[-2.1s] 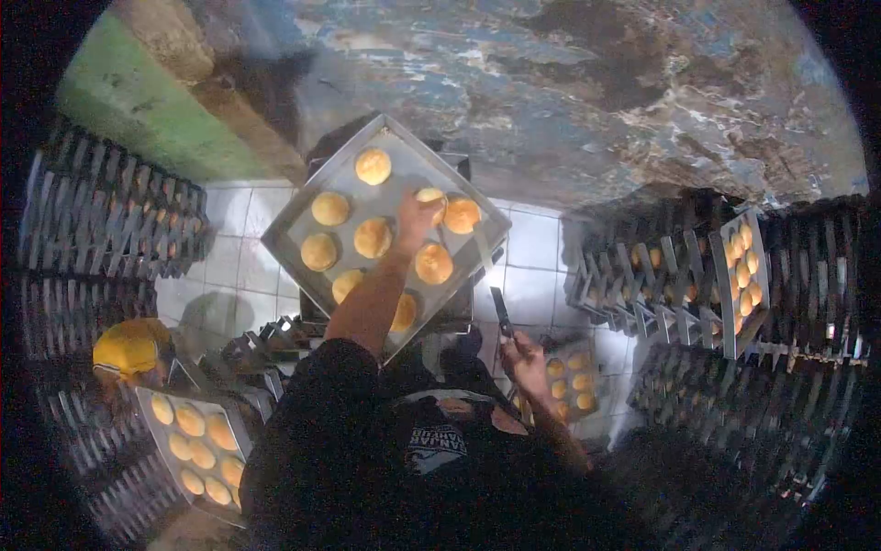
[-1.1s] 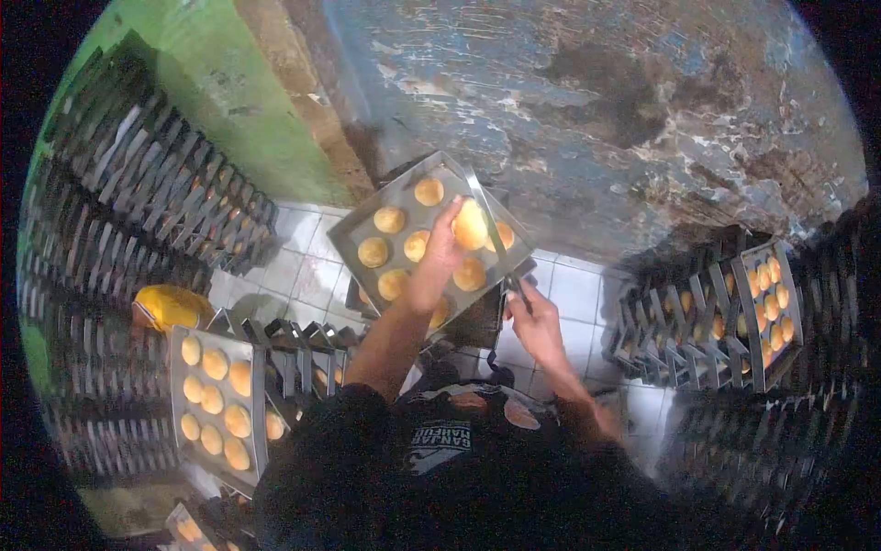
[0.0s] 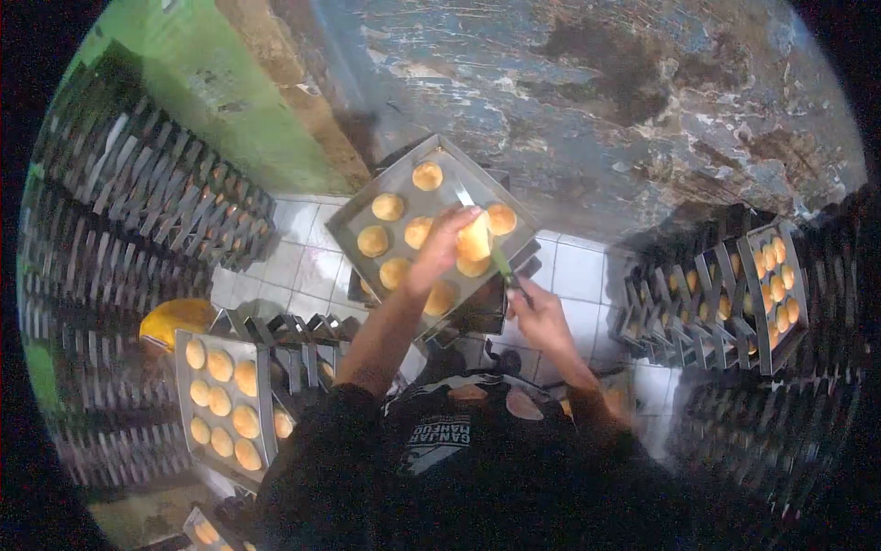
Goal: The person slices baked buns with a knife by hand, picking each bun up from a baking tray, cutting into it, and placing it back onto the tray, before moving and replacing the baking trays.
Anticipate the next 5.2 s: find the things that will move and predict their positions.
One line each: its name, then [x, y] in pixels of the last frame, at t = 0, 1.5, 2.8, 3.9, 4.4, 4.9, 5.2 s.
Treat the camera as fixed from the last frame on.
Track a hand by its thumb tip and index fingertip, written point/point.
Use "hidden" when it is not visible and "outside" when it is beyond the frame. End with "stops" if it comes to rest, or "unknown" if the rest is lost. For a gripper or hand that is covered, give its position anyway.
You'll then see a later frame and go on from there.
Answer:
long knife with black handle: [497, 256] [495, 291] [461, 221] [479, 237] [479, 236] [468, 232] [466, 245]
round golden bun: [474, 238] [453, 205] stops
round golden bun: [428, 176] [424, 172] [419, 183] [440, 214] [457, 227] [456, 227] [450, 227]
left hand: [476, 210]/[479, 211] [421, 181]/[426, 185] [396, 164]/[415, 161] [433, 188]/[443, 188] [454, 204]/[458, 192] [457, 208]/[460, 191] [450, 207]/[452, 191]
right hand: [512, 295]/[510, 277] [513, 343]/[512, 339] [485, 276]/[487, 250] [502, 286]/[498, 267] [493, 268]/[490, 248] [483, 265]/[480, 248] [478, 279]/[478, 258]

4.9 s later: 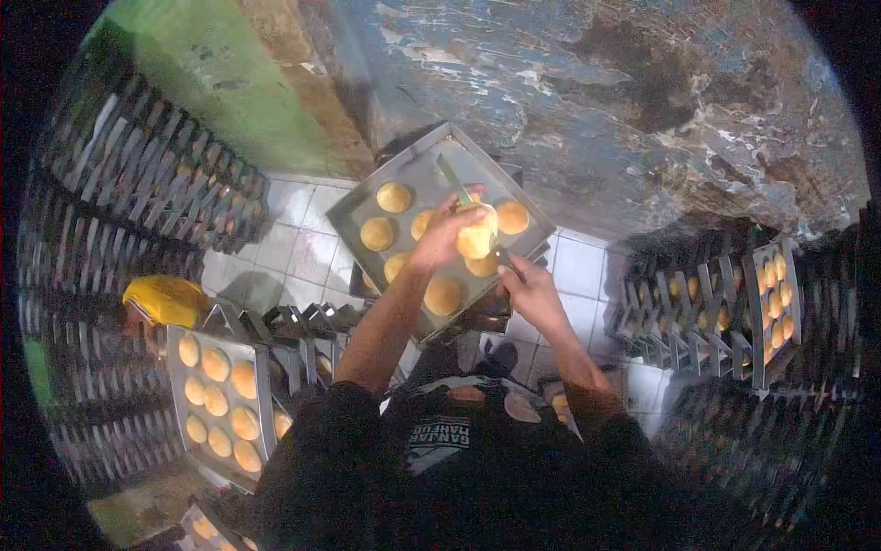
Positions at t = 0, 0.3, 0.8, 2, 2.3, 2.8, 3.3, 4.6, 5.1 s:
long knife with black handle: [491, 241] [487, 253] [461, 230] [568, 442] [549, 464] [551, 474] [629, 470] [622, 371] [620, 373]
metal baking tray of buns: [557, 402] [557, 402] [557, 402] [557, 402] [557, 402] [620, 414] [664, 467] [513, 255] [515, 257]
round golden bun: [476, 233] [468, 231] [461, 220] [443, 157] stops
left hand: [481, 214]/[482, 194] [471, 210]/[472, 191] [456, 195]/[458, 187] [587, 369]/[579, 350] [567, 386]/[562, 368] [559, 404]/[559, 399] [539, 390]/[531, 383] [435, 238]/[443, 220] [420, 247]/[435, 231]
right hand: [506, 278]/[502, 258] [498, 290]/[498, 267] [472, 260]/[476, 243] [557, 460]/[555, 462] [531, 482]/[529, 485] [529, 485]/[528, 487] [606, 487]/[613, 483] [587, 400]/[608, 390] [590, 394]/[606, 385]

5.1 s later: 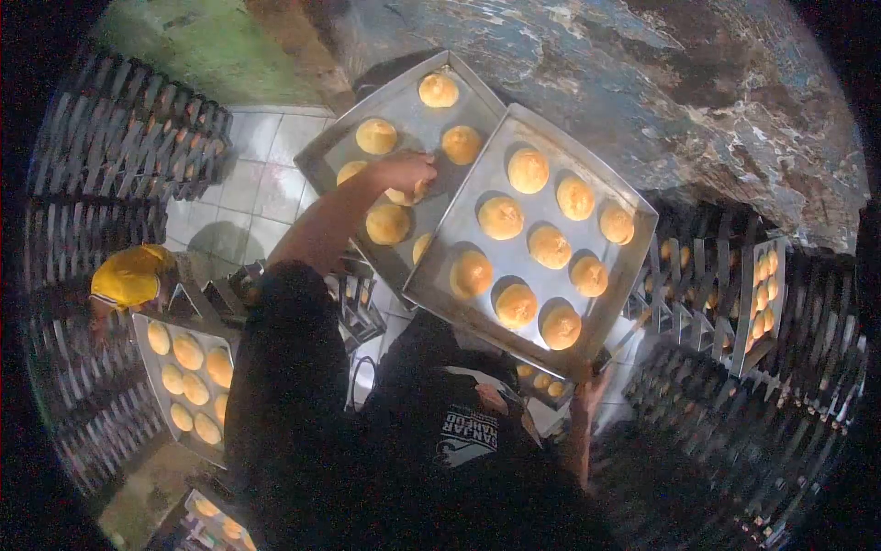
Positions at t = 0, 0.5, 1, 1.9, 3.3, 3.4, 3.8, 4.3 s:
long knife with black handle: [617, 350] [614, 347] [613, 346] [612, 350] [572, 253] [581, 263] [577, 273] [563, 257]
metal baking tray of buns: [540, 241] [541, 242] [540, 240] [536, 241] [426, 175] stops
round golden bun: [559, 326] [559, 326] [559, 326] [559, 326] [559, 326] [559, 326] [477, 247] [491, 209]
left hand: [408, 198]/[426, 179] [414, 192]/[423, 189] [424, 196]/[436, 188] [422, 182]/[424, 144] [420, 201]/[412, 180] [471, 229]/[461, 197] [489, 276]/[486, 240] [467, 199]/[496, 193]
right hand: [586, 369]/[600, 359] [588, 368]/[600, 359] [587, 363]/[598, 350] [576, 367]/[589, 356] [546, 281]/[553, 273] [560, 289]/[566, 281] [568, 305]/[565, 299] [569, 309]/[572, 276]

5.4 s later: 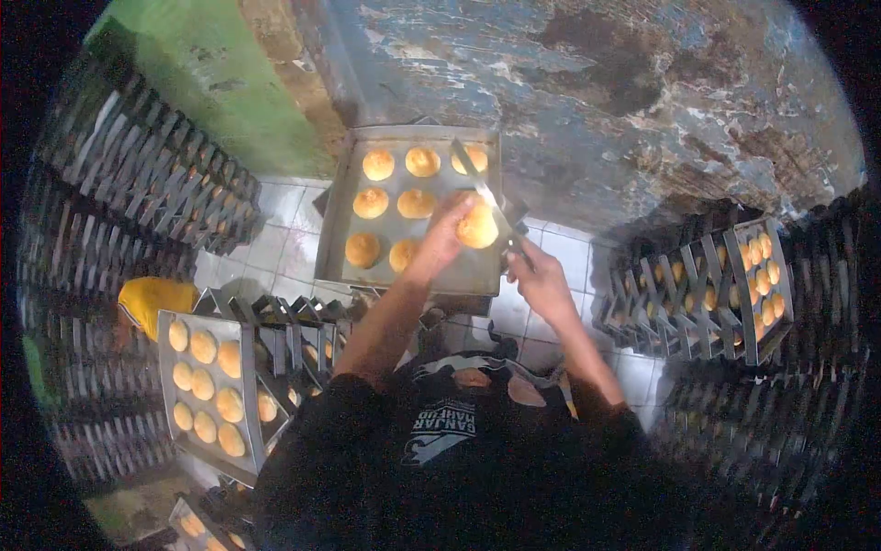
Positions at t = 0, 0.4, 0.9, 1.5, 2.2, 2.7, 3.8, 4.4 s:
long knife with black handle: [496, 209] [496, 240] [491, 231] [492, 245] [499, 287] [526, 289] [473, 237] [477, 241]
round golden bun: [476, 225] [459, 215] [482, 236] [479, 233] [462, 243] [465, 260] stops
round golden bun: [403, 256] [403, 256] [403, 256] [403, 256] [403, 256] [408, 256] [437, 224] [436, 223]
left hand: [468, 200]/[475, 193] [456, 193]/[461, 184] [481, 217]/[480, 199] [478, 210]/[468, 191] [457, 222]/[451, 215] [407, 254]/[401, 241] [428, 213]/[432, 195] [437, 214]/[441, 195]
right hand: [514, 256]/[513, 234] [519, 283]/[520, 256] [511, 280]/[511, 254] [501, 281]/[504, 258] [537, 353]/[539, 331] [534, 325]/[534, 314] [498, 281]/[496, 257] [506, 284]/[502, 263]

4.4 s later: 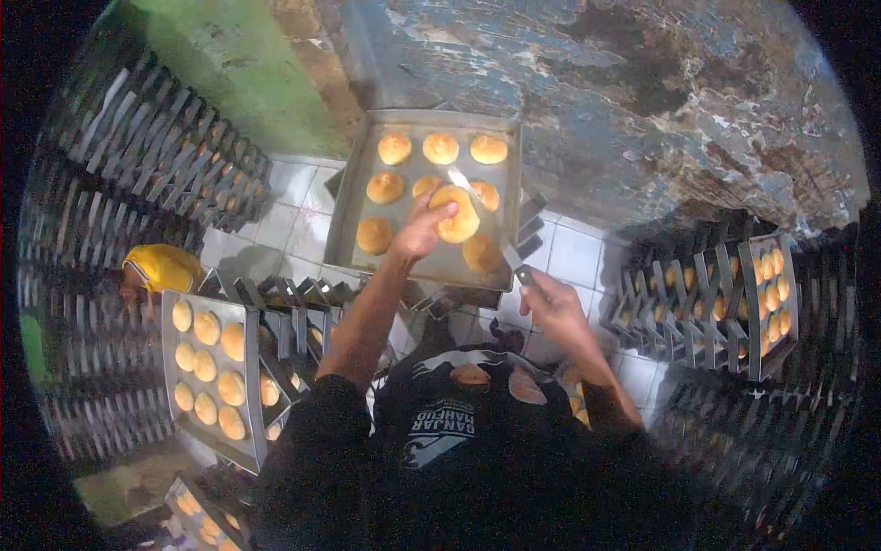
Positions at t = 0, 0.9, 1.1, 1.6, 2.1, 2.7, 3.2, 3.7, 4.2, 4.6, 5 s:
long knife with black handle: [496, 237] [489, 244] [492, 234] [488, 241] [494, 242] [487, 231] [487, 239] [495, 236] [477, 231] [446, 212] [469, 226]
round golden bun: [454, 215] [448, 221] [469, 224] [462, 219] [458, 202] [477, 205] [448, 211] [429, 250] stops
round golden bun: [374, 236] [374, 236] [374, 236] [374, 236] [374, 236] [374, 236] [374, 236] [374, 236] [381, 235] [392, 209] [419, 197]
left hand: [456, 207]/[461, 186] [450, 202]/[452, 174] [468, 211]/[470, 184] [464, 203]/[458, 177] [447, 180]/[443, 169] [458, 187]/[474, 182] [436, 190]/[440, 185] [416, 223]/[410, 219] [396, 238]/[371, 228] [374, 198]/[389, 189] [398, 180]/[412, 174]
right hand: [523, 284]/[520, 262] [522, 288]/[518, 264] [518, 278]/[514, 254] [512, 283]/[509, 264] [512, 286]/[510, 267] [500, 270]/[498, 248] [513, 291]/[510, 269] [519, 287]/[519, 269] [501, 282]/[501, 265] [480, 274]/[477, 253] [498, 283]/[496, 260]

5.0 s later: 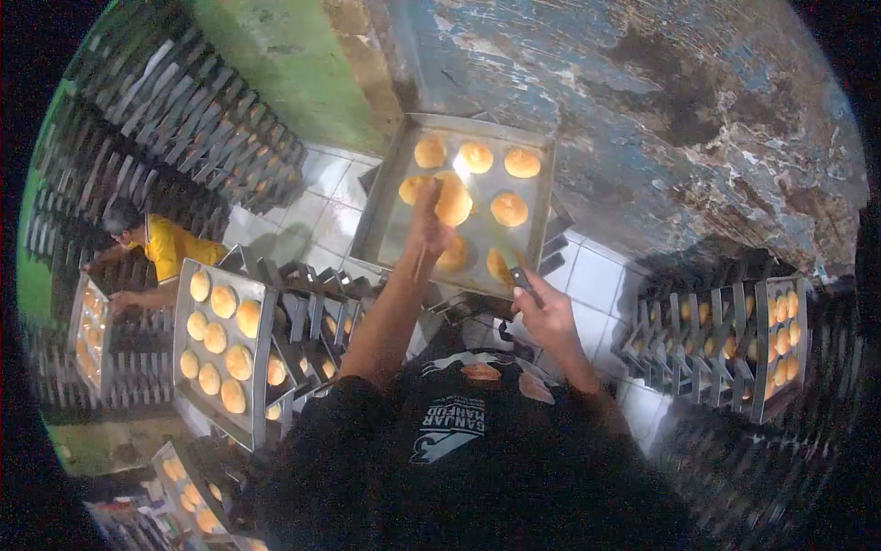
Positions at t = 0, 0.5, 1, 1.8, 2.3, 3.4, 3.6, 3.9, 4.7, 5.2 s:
long knife with black handle: [496, 234] [516, 232] [518, 237] [523, 236] [513, 237] [500, 240] [495, 248] [489, 247] [492, 224] [483, 230]
round golden bun: [450, 201] [476, 210] [477, 210] [483, 214] [488, 238] [477, 220] [471, 221] [469, 220] [414, 233] [404, 251]
left hand: [432, 182]/[446, 178] [467, 197]/[474, 184] [469, 197]/[475, 185] [484, 207]/[489, 190] [492, 230]/[497, 209] [472, 199]/[470, 180] [471, 204]/[472, 188] [463, 200]/[468, 189] [414, 214]/[416, 210] [421, 186]/[403, 184]
right hand: [517, 292]/[517, 270] [539, 294]/[541, 270] [539, 306]/[544, 284] [547, 293]/[546, 271] [548, 292]/[544, 273] [521, 283]/[519, 265] [518, 290]/[515, 267] [510, 290]/[507, 269] [523, 278]/[518, 273] [505, 287]/[504, 280]

